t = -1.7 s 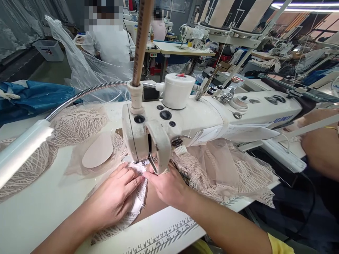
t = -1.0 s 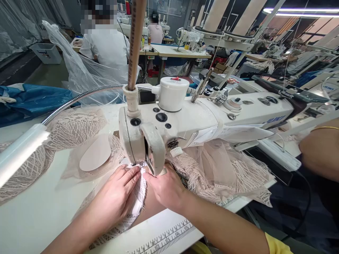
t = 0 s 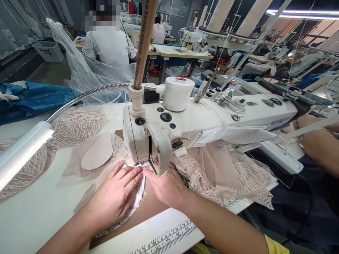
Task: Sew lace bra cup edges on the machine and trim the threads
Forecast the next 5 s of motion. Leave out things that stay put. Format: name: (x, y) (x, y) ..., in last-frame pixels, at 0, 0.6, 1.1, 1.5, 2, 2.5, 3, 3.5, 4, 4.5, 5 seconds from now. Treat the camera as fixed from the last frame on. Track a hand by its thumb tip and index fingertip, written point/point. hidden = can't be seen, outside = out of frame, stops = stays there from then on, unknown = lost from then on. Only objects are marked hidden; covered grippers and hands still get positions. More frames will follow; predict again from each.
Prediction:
pink lace bra cup with foam pad: (127, 199) (126, 192) (123, 183) (121, 176) (119, 177) (118, 174) (119, 175) (117, 175) (118, 169) stops
left hand: (135, 187)/(144, 175) (133, 182)/(141, 180) (131, 180)/(141, 179) (132, 178)/(139, 175) (115, 190)/(122, 164) (122, 196)/(122, 205) (123, 213)/(131, 211) (119, 218)/(132, 214) (133, 180)/(134, 183) (133, 182)/(139, 180) (132, 177)/(136, 180)
right hand: (153, 178)/(144, 174) (149, 172)/(141, 167) (152, 173)/(144, 170) (153, 174)/(144, 171) (154, 175)/(147, 175) (153, 182)/(143, 181) (154, 183)/(143, 183) (153, 182)/(143, 183) (155, 179)/(145, 178) (154, 181)/(144, 182) (155, 178)/(145, 176)

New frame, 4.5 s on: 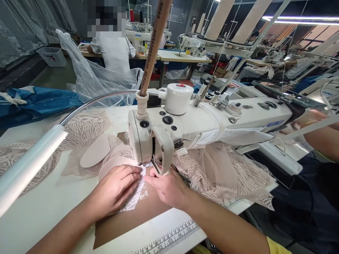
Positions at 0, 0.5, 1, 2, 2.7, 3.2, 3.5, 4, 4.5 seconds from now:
pink lace bra cup with foam pad: (121, 171) (120, 172) (120, 171) (118, 168) (120, 168) (120, 168) (119, 168) (119, 165) (119, 163)
left hand: (136, 183)/(142, 180) (135, 178)/(138, 181) (137, 186)/(147, 178) (136, 187)/(146, 178) (134, 195)/(144, 194) (135, 194)/(145, 191) (136, 184)/(145, 178) (138, 181)/(142, 179) (137, 183)/(147, 177)
right hand: (156, 181)/(146, 182) (157, 178)/(148, 177) (159, 183)/(149, 181) (158, 182)/(144, 178) (158, 191)/(145, 192) (158, 194)/(147, 194) (158, 195)/(152, 196) (159, 190)/(153, 191) (157, 181)/(150, 181)

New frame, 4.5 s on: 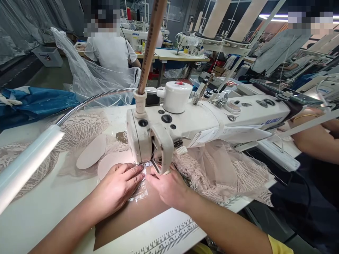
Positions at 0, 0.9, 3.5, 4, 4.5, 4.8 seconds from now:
pink lace bra cup with foam pad: (118, 164) (117, 160) hidden (120, 172) (121, 177) (114, 186)
right hand: (157, 180)/(150, 180) (157, 176)/(145, 169) (142, 207)/(147, 197) (141, 192)/(138, 185) (144, 209)/(147, 203) (162, 222)/(156, 220)

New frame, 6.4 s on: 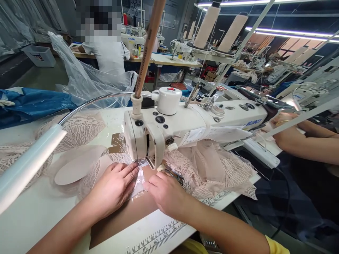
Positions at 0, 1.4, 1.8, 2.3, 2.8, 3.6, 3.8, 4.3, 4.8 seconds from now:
pink lace bra cup with foam pad: (107, 175) (104, 158) (95, 159) (125, 229) (123, 232) (126, 236) (126, 236) (124, 242) (124, 239)
small dark metal thread snips: (173, 175) hidden hidden (171, 187) (155, 182) (147, 189) (152, 189) (147, 194) (150, 191)
left hand: (135, 180)/(139, 173) (126, 174)/(138, 166) (119, 171)/(125, 167) (125, 219)/(134, 193) (136, 195)/(133, 198) (139, 198)/(119, 206) (138, 196)/(120, 206) (139, 203)/(119, 209) (138, 201)/(118, 208)
right hand: (155, 191)/(150, 191) (154, 177)/(145, 170) (176, 174)/(165, 169) (174, 187)/(169, 190) (156, 185)/(147, 183) (145, 193)/(139, 191) (148, 196)/(143, 190) (144, 201)/(137, 198) (147, 198)/(143, 193)

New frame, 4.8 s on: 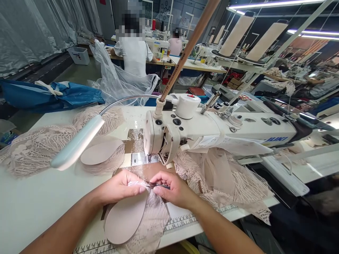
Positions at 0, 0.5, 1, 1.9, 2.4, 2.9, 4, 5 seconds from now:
pink lace bra cup with foam pad: (131, 217) (130, 219) (130, 224) (133, 216) (138, 220) (138, 224) (162, 220) (165, 221)
pink lace bra cup with foam pad: (101, 152) (101, 152) (101, 152) (101, 152) (101, 152) (101, 152) (103, 205) (106, 229)
small dark metal thread snips: (157, 185) (152, 185) (149, 189) (153, 183) (154, 191) (152, 188) (162, 195) (147, 174)
left hand: (146, 189)/(129, 192) (147, 192)/(128, 193) (148, 197)/(129, 196) (128, 187)/(133, 180) (132, 196)/(135, 193) (141, 192)/(140, 199) (125, 167)/(121, 172) (138, 184)/(130, 191)
right hand: (154, 189)/(150, 184) (150, 187)/(147, 187) (147, 193)/(143, 188) (147, 192)/(146, 186) (147, 198)/(144, 198) (148, 193)/(144, 189) (166, 195)/(163, 199) (146, 177)/(139, 172)

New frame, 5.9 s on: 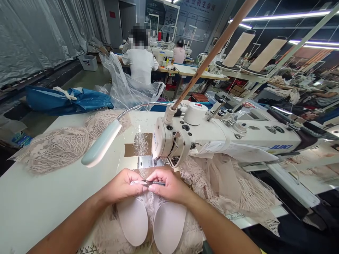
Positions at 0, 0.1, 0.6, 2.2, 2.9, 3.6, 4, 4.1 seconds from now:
pink lace bra cup with foam pad: (132, 219) (133, 218) (133, 215) (150, 202) (127, 214) (132, 211) (133, 214) (137, 212)
small dark metal thread snips: (154, 183) (152, 183) (156, 179) (152, 188) (153, 172) (150, 184) (152, 185) (152, 178)
left hand: (149, 187)/(137, 194) (149, 189)/(135, 194) (131, 198)/(131, 194) (140, 184)/(130, 189) (142, 183)/(133, 190) (148, 186)/(131, 192) (147, 185)/(142, 192) (142, 187)/(139, 190)
right hand: (150, 188)/(148, 183) (147, 187)/(147, 185) (148, 186)/(150, 187) (149, 197)/(146, 194) (152, 174)/(146, 172) (145, 188)/(143, 184) (144, 188)/(144, 182) (146, 185)/(147, 184)

